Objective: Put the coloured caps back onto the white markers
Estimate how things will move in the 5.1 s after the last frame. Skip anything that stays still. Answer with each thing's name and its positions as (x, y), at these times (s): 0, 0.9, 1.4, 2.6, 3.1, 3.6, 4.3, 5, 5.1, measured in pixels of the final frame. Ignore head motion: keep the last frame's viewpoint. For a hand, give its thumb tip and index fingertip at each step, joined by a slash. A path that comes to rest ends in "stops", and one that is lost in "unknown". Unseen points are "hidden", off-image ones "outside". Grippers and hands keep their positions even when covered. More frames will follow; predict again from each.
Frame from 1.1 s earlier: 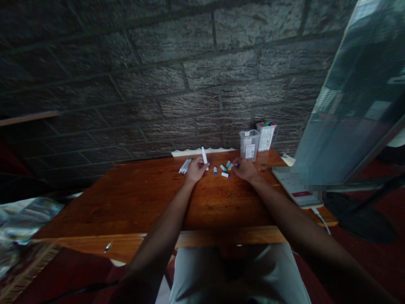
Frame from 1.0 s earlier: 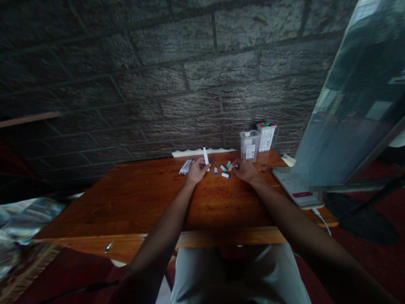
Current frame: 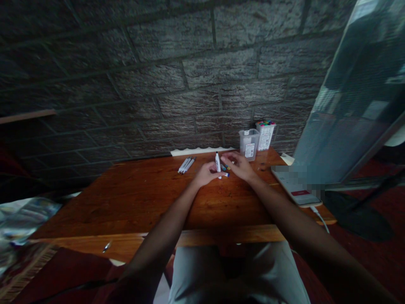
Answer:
white marker: (218, 163) (222, 169) (222, 169) hidden (240, 156) (237, 156) (233, 157) stops
white cap with purple end: hidden hidden hidden hidden hidden hidden (220, 167) (216, 184) (217, 185)
left hand: (225, 175)/(220, 172) (228, 176)/(222, 175) (228, 177)/(222, 175) (206, 162)/(206, 167) (206, 161)/(204, 167) (207, 160)/(208, 162) (219, 165)/(220, 163) (217, 190)/(219, 184) (217, 190)/(219, 185)

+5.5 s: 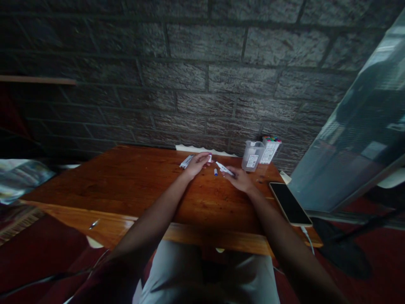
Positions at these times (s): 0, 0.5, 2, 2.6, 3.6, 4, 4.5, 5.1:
white marker: (224, 169) (223, 169) (241, 167) (263, 149) hidden hidden hidden hidden
white marker: hidden hidden hidden hidden hidden hidden (166, 155) (196, 160)
white cap with purple end: (232, 174) (231, 175) (247, 159) hidden hidden hidden hidden hidden
white cap with purple end: (209, 158) (215, 163) (234, 174) (271, 151) hidden hidden hidden hidden
left hand: (211, 157)/(212, 155) (215, 162)/(213, 161) (207, 159)/(208, 157) (208, 160)/(209, 159) (208, 162)/(210, 161) (196, 165)/(197, 164) (198, 160)/(194, 155) (192, 163)/(196, 156)
right hand: (224, 173)/(221, 172) (224, 173)/(221, 173) (251, 153)/(243, 160) (264, 151)/(267, 143) (236, 163)/(233, 165) (229, 171)/(227, 173) (226, 175)/(225, 173) (227, 175)/(225, 174)

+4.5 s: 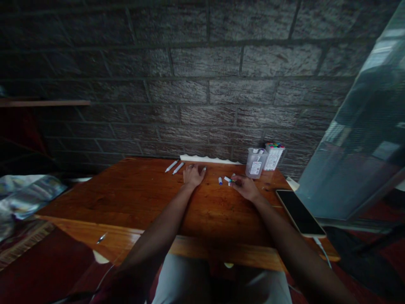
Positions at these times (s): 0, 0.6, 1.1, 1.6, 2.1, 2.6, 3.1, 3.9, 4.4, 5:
white marker: hidden hidden hidden (217, 175) (208, 165) (209, 168) (209, 171) (210, 174) (210, 174) (209, 170)
white marker: (171, 166) (200, 169) (207, 170) (207, 169) hidden hidden hidden hidden hidden hidden
left hand: (203, 170)/(198, 165) (197, 173)/(200, 166) (208, 174)/(209, 170) (213, 180)/(213, 179) (208, 167)/(208, 161) (208, 170)/(208, 165) (209, 171)/(209, 168) (211, 174)/(213, 170) (212, 177)/(213, 172) (209, 169)/(210, 164)
right hand: (231, 184)/(230, 182) (231, 183)/(230, 183) (231, 186)/(229, 185) (233, 183)/(230, 183) (233, 180)/(229, 181) (228, 188)/(228, 186) (227, 191)/(228, 188) stops

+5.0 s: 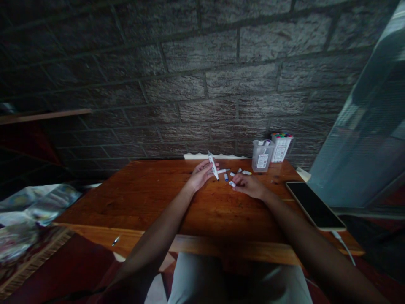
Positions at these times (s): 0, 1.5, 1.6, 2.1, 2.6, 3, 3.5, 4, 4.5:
white marker: (213, 166) (212, 167) (212, 167) (212, 167) (215, 169) (217, 170) (221, 174) (222, 176) (211, 167)
white cap with blue end: (232, 184) (231, 184) (231, 184) (231, 183) (228, 183) (227, 181) (226, 186) (231, 189) (215, 180)
left hand: (213, 165)/(214, 161) (211, 166)/(214, 157) (211, 166)/(214, 158) (211, 166)/(213, 158) (214, 168)/(214, 161) (218, 172)/(219, 165) (221, 176)/(224, 169) (223, 179)/(225, 173) (213, 170)/(213, 167)

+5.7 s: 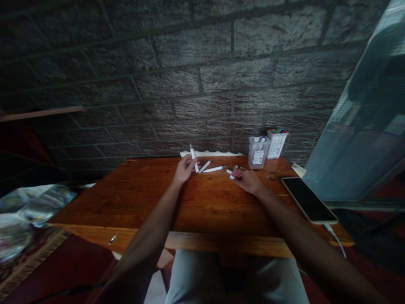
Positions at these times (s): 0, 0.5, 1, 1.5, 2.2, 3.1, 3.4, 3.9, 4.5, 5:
white marker: (193, 155) (191, 156) (198, 161) (210, 168) (207, 165) (209, 168) (208, 163) (220, 174) (232, 171) (237, 169)
white marker: (214, 169) (214, 169) (214, 169) (214, 169) (224, 173) (233, 172) (234, 172) (236, 179) (243, 174) (247, 172)
white cap with blue end: (197, 169) (193, 169) hidden hidden (207, 183) (203, 183) (201, 183) (207, 190) stops
left hand: (198, 161)/(196, 159) (195, 161)/(192, 158) (202, 165)/(202, 160) (214, 172)/(215, 169) (220, 177)/(220, 174) (211, 163)/(216, 166) (209, 161)/(215, 163) (221, 170)/(228, 177) (220, 166)/(231, 179) (221, 168)/(230, 181)
right hand: (233, 180)/(231, 178) (232, 182)/(230, 180) (231, 182)/(230, 180) (231, 182)/(230, 181) (232, 168)/(230, 167) (239, 162)/(233, 158) (239, 161)/(234, 158) (232, 167)/(227, 165) (242, 158)/(238, 159) (247, 155)/(242, 158)

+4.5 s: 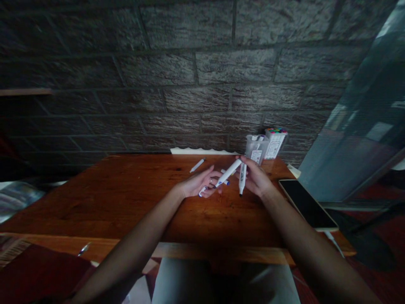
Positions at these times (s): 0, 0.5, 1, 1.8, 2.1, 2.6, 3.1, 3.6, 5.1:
white marker: (228, 172) (234, 170) (224, 178) (218, 174) (218, 172) (218, 173) (221, 182) (220, 190) (220, 187)
white marker: (242, 177) (247, 175) (237, 178) (233, 177) (236, 173) (232, 174) (232, 180) (229, 187) (229, 185)
left hand: (214, 166)/(227, 181) (216, 168)/(226, 183) (222, 178)/(224, 179) (219, 175)/(225, 167) (217, 173)/(223, 168) (217, 174)/(222, 171) (219, 186)/(224, 181) (220, 195)/(225, 190) (219, 190)/(224, 184)
right hand: (240, 157)/(236, 159) (246, 154)/(240, 157) (233, 162)/(229, 164) (236, 162)/(234, 162) (240, 162)/(235, 159) (235, 164)/(230, 161) (232, 172)/(230, 165) (229, 182)/(228, 175) (231, 176)/(229, 169)

